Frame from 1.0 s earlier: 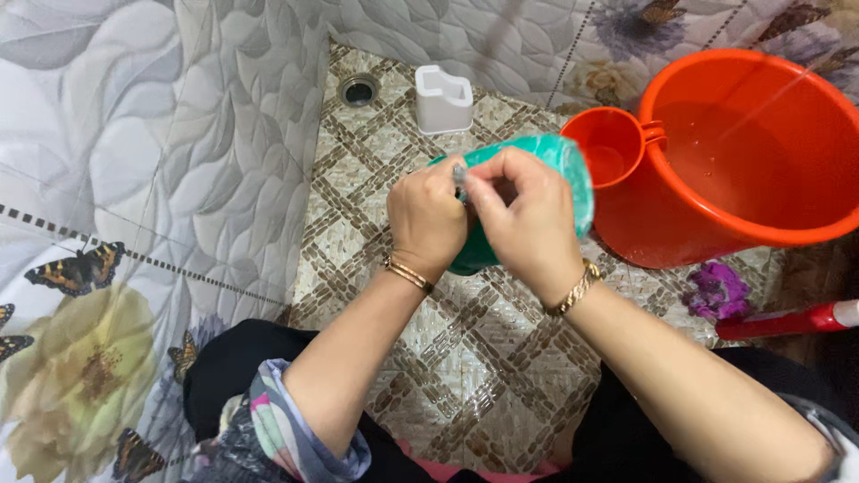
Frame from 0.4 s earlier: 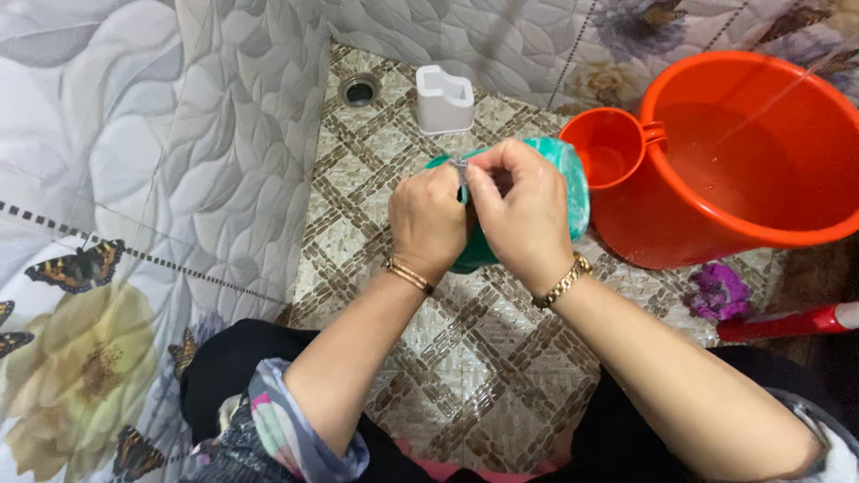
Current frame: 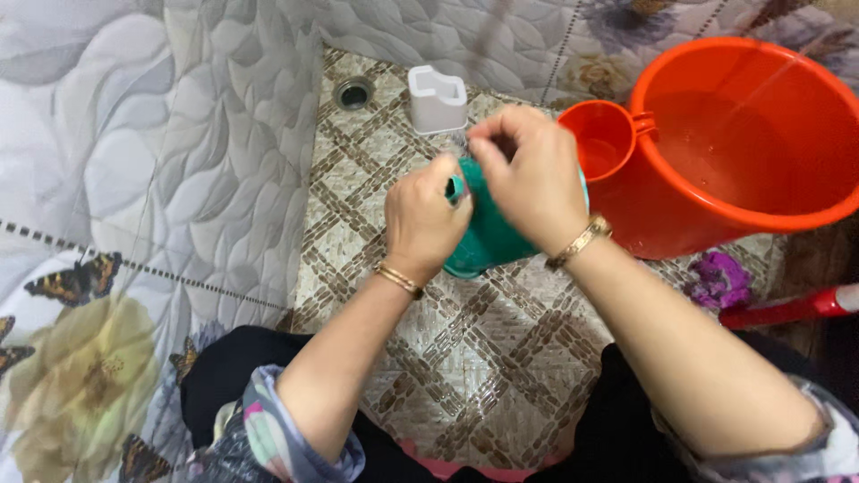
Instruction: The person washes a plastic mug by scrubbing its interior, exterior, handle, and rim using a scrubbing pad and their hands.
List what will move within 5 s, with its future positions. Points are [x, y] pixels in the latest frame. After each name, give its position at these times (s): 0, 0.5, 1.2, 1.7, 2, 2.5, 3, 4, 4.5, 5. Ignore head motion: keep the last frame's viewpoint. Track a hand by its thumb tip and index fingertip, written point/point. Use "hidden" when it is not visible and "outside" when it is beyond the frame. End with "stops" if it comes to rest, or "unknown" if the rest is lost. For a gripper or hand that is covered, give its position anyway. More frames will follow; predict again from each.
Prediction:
teal plastic mug: [499, 221] [499, 192] [554, 195] [509, 212] [534, 161] [547, 132] [570, 172] [417, 51] [401, 54] [399, 58]
grey scrubbing pad: [499, 144] [592, 109] [461, 147] [504, 134] [444, 143] [451, 140] [459, 137] [596, 96] [522, 131] [506, 163]
left hand: [466, 188]/[450, 183] [443, 159]/[435, 131] [470, 184]/[466, 188] [478, 170]/[452, 188] [429, 148]/[437, 165] [419, 137]/[427, 150] [469, 147]/[463, 135] [451, 139]/[449, 125] [472, 147]/[473, 147] [466, 148]/[464, 144]
right hand: [475, 142]/[481, 135] [601, 86]/[591, 81] [471, 162]/[470, 156] [517, 116]/[510, 129] [458, 133]/[448, 128] [430, 176]/[438, 118] [463, 149]/[449, 115] [618, 59]/[597, 90] [504, 133]/[512, 116] [490, 162]/[497, 156]

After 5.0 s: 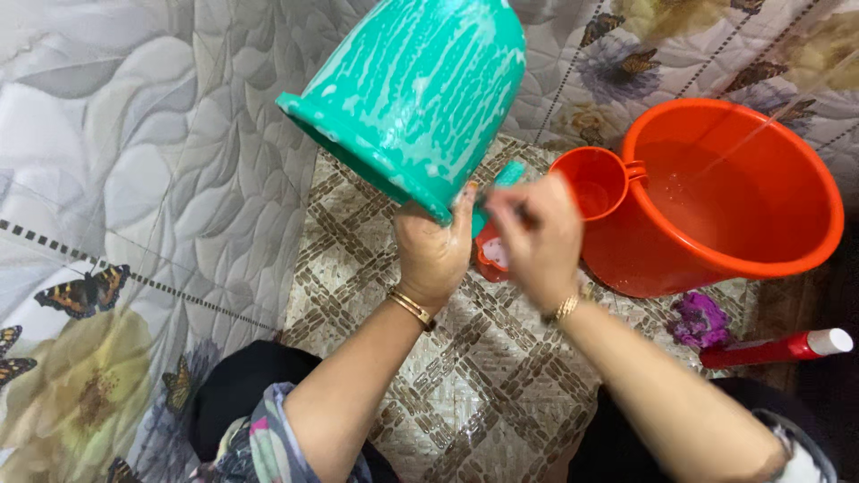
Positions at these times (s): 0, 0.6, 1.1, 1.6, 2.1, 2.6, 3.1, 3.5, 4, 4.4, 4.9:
teal plastic mug: [413, 105] [401, 107] [412, 112] [468, 159] [492, 164] [517, 214] [517, 263] [479, 189] [520, 200] [458, 222] [456, 189]
grey scrubbing pad: [507, 205] [516, 198] [528, 195] [540, 191] [560, 173] [570, 187] [584, 171] [592, 161] [519, 197] [472, 221] [423, 246]
left hand: [471, 190]/[469, 186] [459, 179]/[458, 177] [445, 165]/[449, 186] [416, 155]/[446, 142] [435, 162]/[458, 149] [415, 162]/[470, 169] [467, 187]/[505, 203] [479, 251]/[476, 238] [464, 236]/[468, 195] [397, 216]/[408, 174] [389, 193]/[407, 148]
right hand: [492, 203]/[499, 199] [498, 196]/[505, 187] [465, 247]/[465, 238] [534, 190]/[540, 172] [566, 178]/[580, 173] [569, 190]/[577, 165] [500, 215]/[514, 214] [579, 159]/[586, 152] [485, 266]/[487, 243] [448, 298]/[429, 272] [438, 285]/[422, 245]

